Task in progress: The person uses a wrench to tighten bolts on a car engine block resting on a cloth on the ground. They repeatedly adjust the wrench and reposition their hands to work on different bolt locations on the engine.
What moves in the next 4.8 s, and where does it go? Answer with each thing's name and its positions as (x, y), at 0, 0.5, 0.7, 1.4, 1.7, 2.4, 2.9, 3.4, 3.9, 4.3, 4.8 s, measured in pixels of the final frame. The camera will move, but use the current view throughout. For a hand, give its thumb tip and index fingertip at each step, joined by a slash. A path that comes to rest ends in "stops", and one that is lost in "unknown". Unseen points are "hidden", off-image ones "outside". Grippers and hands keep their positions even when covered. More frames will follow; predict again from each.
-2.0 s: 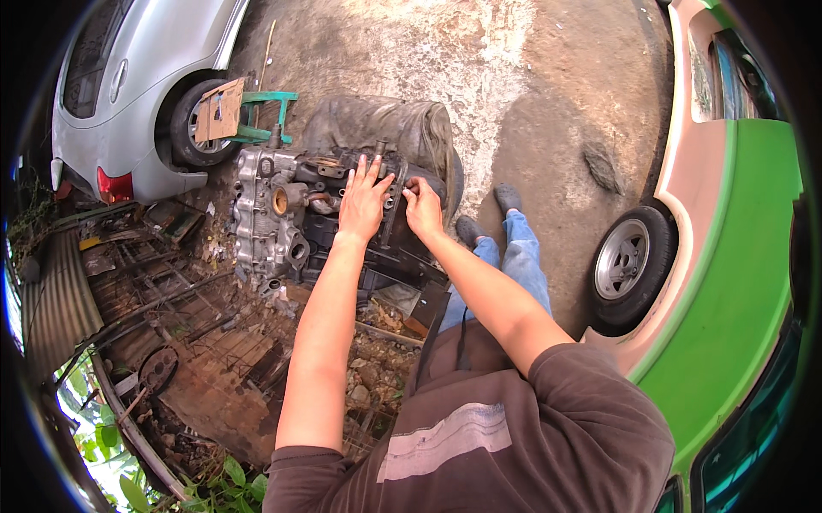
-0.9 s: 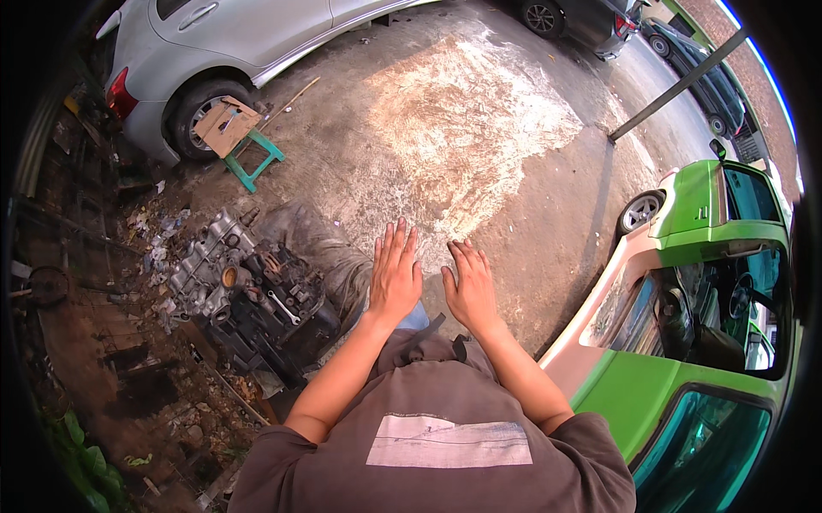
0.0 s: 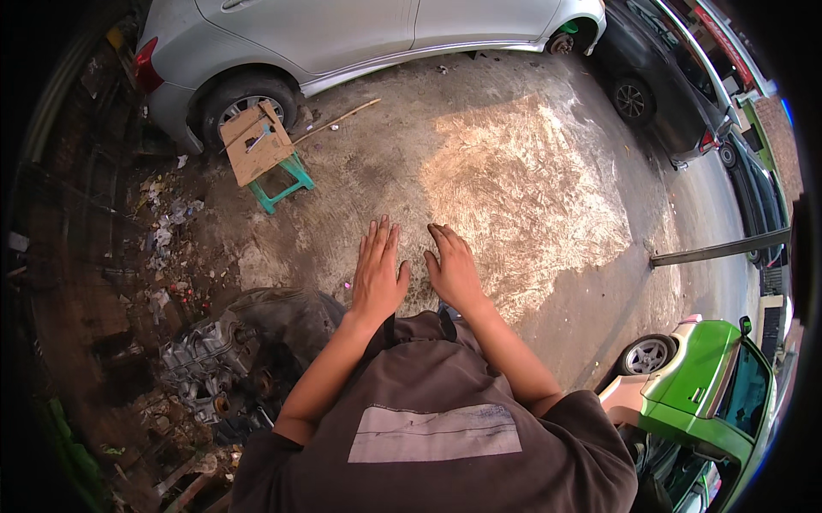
handful of dark bolts: hidden (271, 130) (271, 130) (271, 130) (271, 130) (271, 130) (287, 145) (288, 151) (288, 154) (284, 150) (283, 148)
left hand: (403, 263)/(394, 225) (401, 155)/(375, 133) unknown
right hand: (429, 253)/(432, 225) (408, 145)/(398, 125) (381, 137)/(370, 119) (297, 115)/(287, 108) (281, 116)/(270, 110) (280, 129)/(276, 123) (289, 147)/(285, 140) (289, 150)/(287, 148) stops

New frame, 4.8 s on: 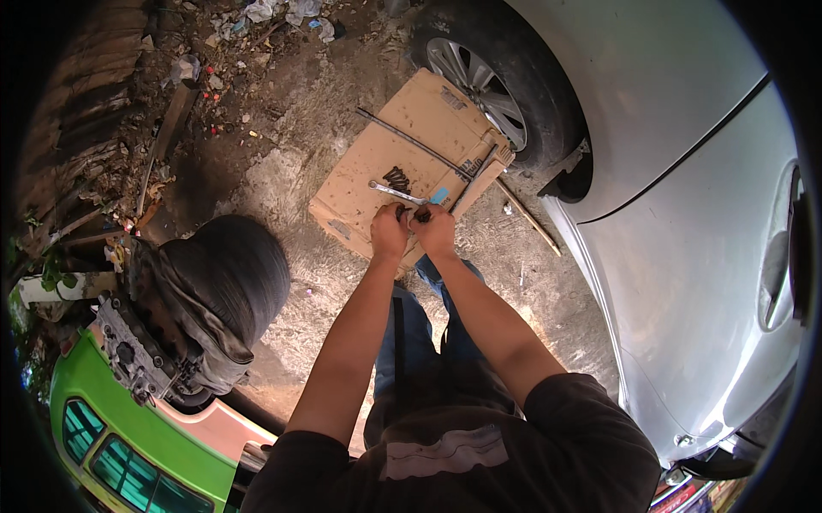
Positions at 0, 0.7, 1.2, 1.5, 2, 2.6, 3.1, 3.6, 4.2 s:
handful of dark bolts: (421, 214) (367, 257) (289, 408) (298, 455) (280, 467) (220, 456) (199, 449) (165, 421) (138, 395)
left hand: (404, 212)/(399, 207) (351, 270)/(351, 262) (293, 420)/(281, 423) (303, 463)/(291, 464) (288, 472)/(278, 474) (224, 462)/(219, 463) (202, 455)/(197, 453) (165, 426)/(160, 423) (136, 398)/(132, 395)
right hand: (414, 221)/(419, 214) (370, 244)/(352, 251) (279, 402)/(276, 400) (284, 450)/(288, 452) (270, 466)/(275, 468) (214, 452)/(220, 456) (193, 446)/(197, 447) (159, 416)/(159, 415) (136, 392)/(133, 386)

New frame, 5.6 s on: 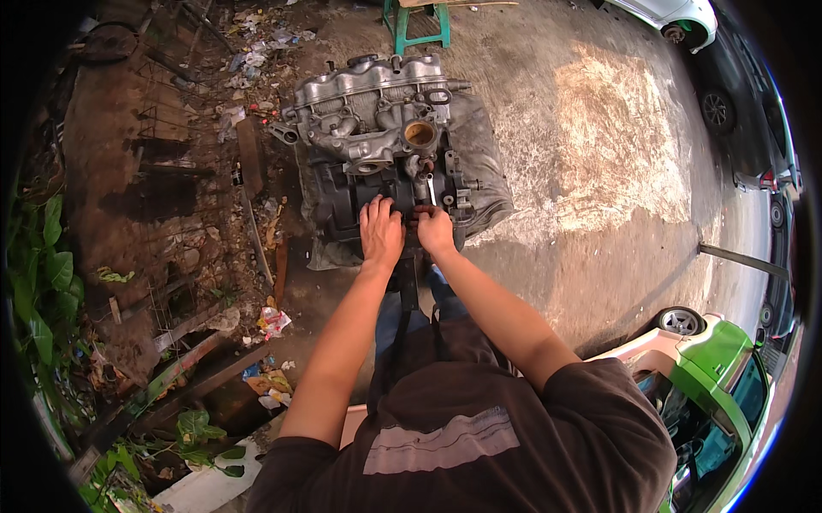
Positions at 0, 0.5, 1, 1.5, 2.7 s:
left hand: (400, 226)/(398, 214) (405, 229)/(401, 214) (403, 222)/(400, 216) (394, 224)/(392, 213) (413, 243)/(411, 239)
right hand: (424, 213)/(416, 212) (422, 216)/(412, 211) (414, 217)/(409, 208) (405, 226)/(408, 214) (421, 244)/(417, 239)

